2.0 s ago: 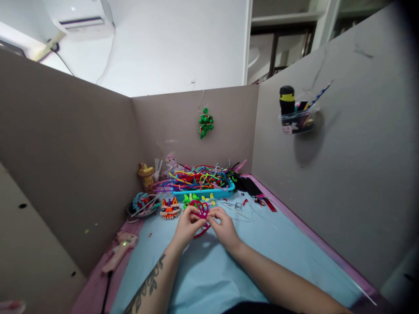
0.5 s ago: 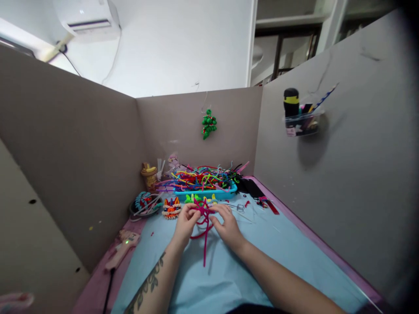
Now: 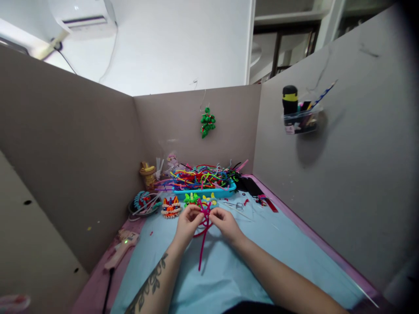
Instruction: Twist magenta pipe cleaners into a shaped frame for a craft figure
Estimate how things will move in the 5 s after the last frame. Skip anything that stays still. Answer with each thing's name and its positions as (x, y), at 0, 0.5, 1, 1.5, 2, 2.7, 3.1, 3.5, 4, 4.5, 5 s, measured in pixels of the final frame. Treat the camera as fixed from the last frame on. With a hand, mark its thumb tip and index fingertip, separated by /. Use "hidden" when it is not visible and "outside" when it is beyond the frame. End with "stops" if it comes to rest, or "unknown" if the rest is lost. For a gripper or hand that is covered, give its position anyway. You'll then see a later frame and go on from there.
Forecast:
left hand: (204, 215)/(200, 211) (206, 215)/(202, 213) (207, 217)/(202, 214) (205, 215)/(200, 211) (202, 214)/(195, 209) (205, 215)/(197, 210) (207, 218)/(200, 212) (206, 217)/(200, 212) (207, 219)/(201, 213) (202, 213)/(202, 216) (208, 215)/(207, 218)
right hand: (210, 216)/(211, 220) (210, 216)/(211, 220) (211, 215)/(211, 219) (212, 215)/(210, 215) (208, 223)/(203, 223) (206, 218)/(208, 216) (209, 217)/(212, 221) (212, 213)/(212, 210) (211, 215)/(211, 214) (214, 208)/(219, 215) (212, 211)/(213, 213)

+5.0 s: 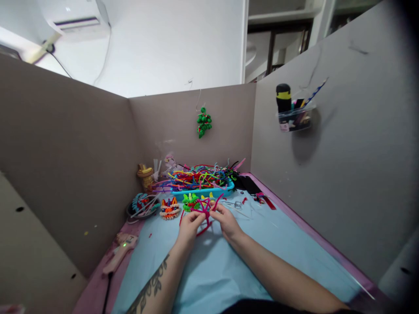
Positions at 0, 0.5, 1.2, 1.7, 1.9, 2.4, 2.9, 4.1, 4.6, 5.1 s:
magenta pipe cleaner frame: (206, 215) (207, 215) (203, 218) (206, 215) (207, 215) (205, 212) (205, 216) (204, 215) (203, 215) (197, 213)
left hand: (206, 214)/(206, 218) (206, 214)/(205, 220) (202, 213)/(203, 216) (205, 214)/(203, 221) (207, 216)/(205, 222) (208, 218)/(206, 224) (202, 213)/(199, 221) (199, 212)/(197, 219) (202, 214)/(198, 221) (193, 207)/(192, 215)
right hand: (210, 211)/(211, 213) (209, 211)/(212, 216) (206, 224)/(203, 225) (209, 213)/(211, 213) (208, 213)/(212, 216) (208, 213)/(213, 219) (221, 205)/(217, 201) (213, 218)/(212, 217) (209, 222)/(211, 217) (203, 234)/(204, 227)

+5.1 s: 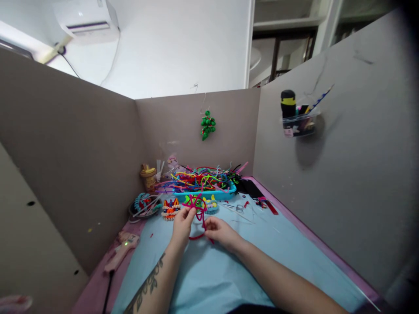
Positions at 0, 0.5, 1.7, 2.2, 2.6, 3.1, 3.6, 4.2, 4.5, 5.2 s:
magenta pipe cleaner frame: (199, 215) (203, 215) (206, 216) (209, 217) (206, 215) (207, 217) (207, 216) (207, 215) stops
left hand: (195, 209)/(193, 216) (198, 210)/(196, 218) (201, 213)/(202, 214) (208, 220)/(206, 226) (201, 214)/(202, 215) (207, 219)/(205, 223) (209, 222)/(207, 226) (208, 222)/(205, 227) (205, 218)/(202, 222) (200, 214)/(198, 219)
right hand: (204, 236)/(205, 229) (207, 220)/(206, 215) (209, 222)/(203, 215) (210, 224)/(205, 230) (209, 222)/(203, 217) (213, 219)/(211, 218) (213, 219)/(212, 221) (213, 219)/(212, 224) (212, 218)/(210, 215) (207, 222)/(209, 227)

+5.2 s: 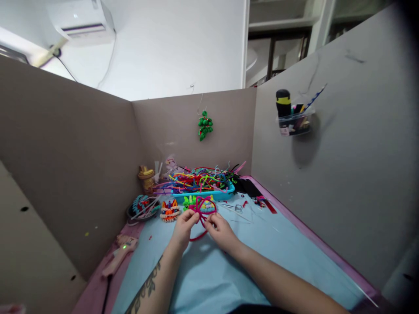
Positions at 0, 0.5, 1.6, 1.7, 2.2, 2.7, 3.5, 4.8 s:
left hand: (199, 215)/(197, 220) (200, 214)/(197, 220) (206, 225)/(206, 227) (204, 223)/(206, 221) (205, 220)/(204, 225) (205, 223)/(203, 229) (202, 218)/(201, 213) (189, 206)/(196, 215)
right hand: (206, 223)/(208, 228) (210, 220)/(211, 230) (207, 220)/(211, 225) (208, 217)/(212, 223) (209, 218)/(213, 222) (210, 219)/(212, 218) (213, 211)/(215, 217) (217, 212)/(213, 211)

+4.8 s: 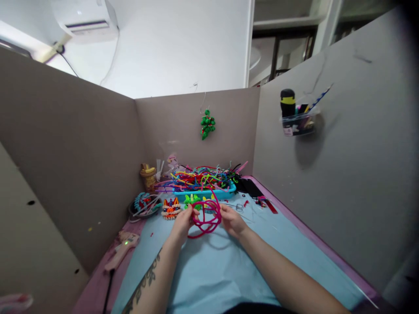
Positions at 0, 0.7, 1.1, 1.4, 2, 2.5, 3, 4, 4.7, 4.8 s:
left hand: (191, 204)/(198, 213) (197, 210)/(199, 214) (200, 213)/(196, 219) (199, 212)/(196, 217) (190, 203)/(192, 219) (194, 208)/(196, 209) (194, 208)/(199, 206) (193, 206)/(197, 208) (190, 204)/(196, 207) (188, 203)/(196, 208)
right hand: (219, 210)/(215, 210) (222, 206)/(222, 206) (222, 206)/(221, 204) (223, 206)/(221, 203) (220, 211)/(217, 209) (220, 211)/(217, 209) (220, 211)/(218, 210) (221, 208)/(219, 209) (217, 211)/(215, 212) (215, 213)/(213, 214)

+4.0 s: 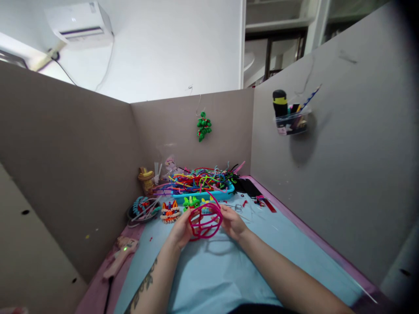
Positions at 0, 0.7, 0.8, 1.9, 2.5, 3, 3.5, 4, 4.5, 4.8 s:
left hand: (191, 208)/(195, 210) (188, 207)/(195, 209) (186, 206)/(194, 210) (185, 207)/(185, 206) (207, 220)/(205, 214) (210, 223)/(207, 214) (209, 220)/(204, 214) (204, 217)/(200, 212) stops
right hand: (219, 210)/(217, 210) (215, 213)/(213, 214) (214, 215)/(212, 216) (215, 212)/(217, 219) (211, 215)/(213, 221) (213, 216)/(217, 223) (211, 216)/(214, 222) (220, 212)/(222, 201) (218, 212)/(214, 212) (218, 212)/(214, 213)

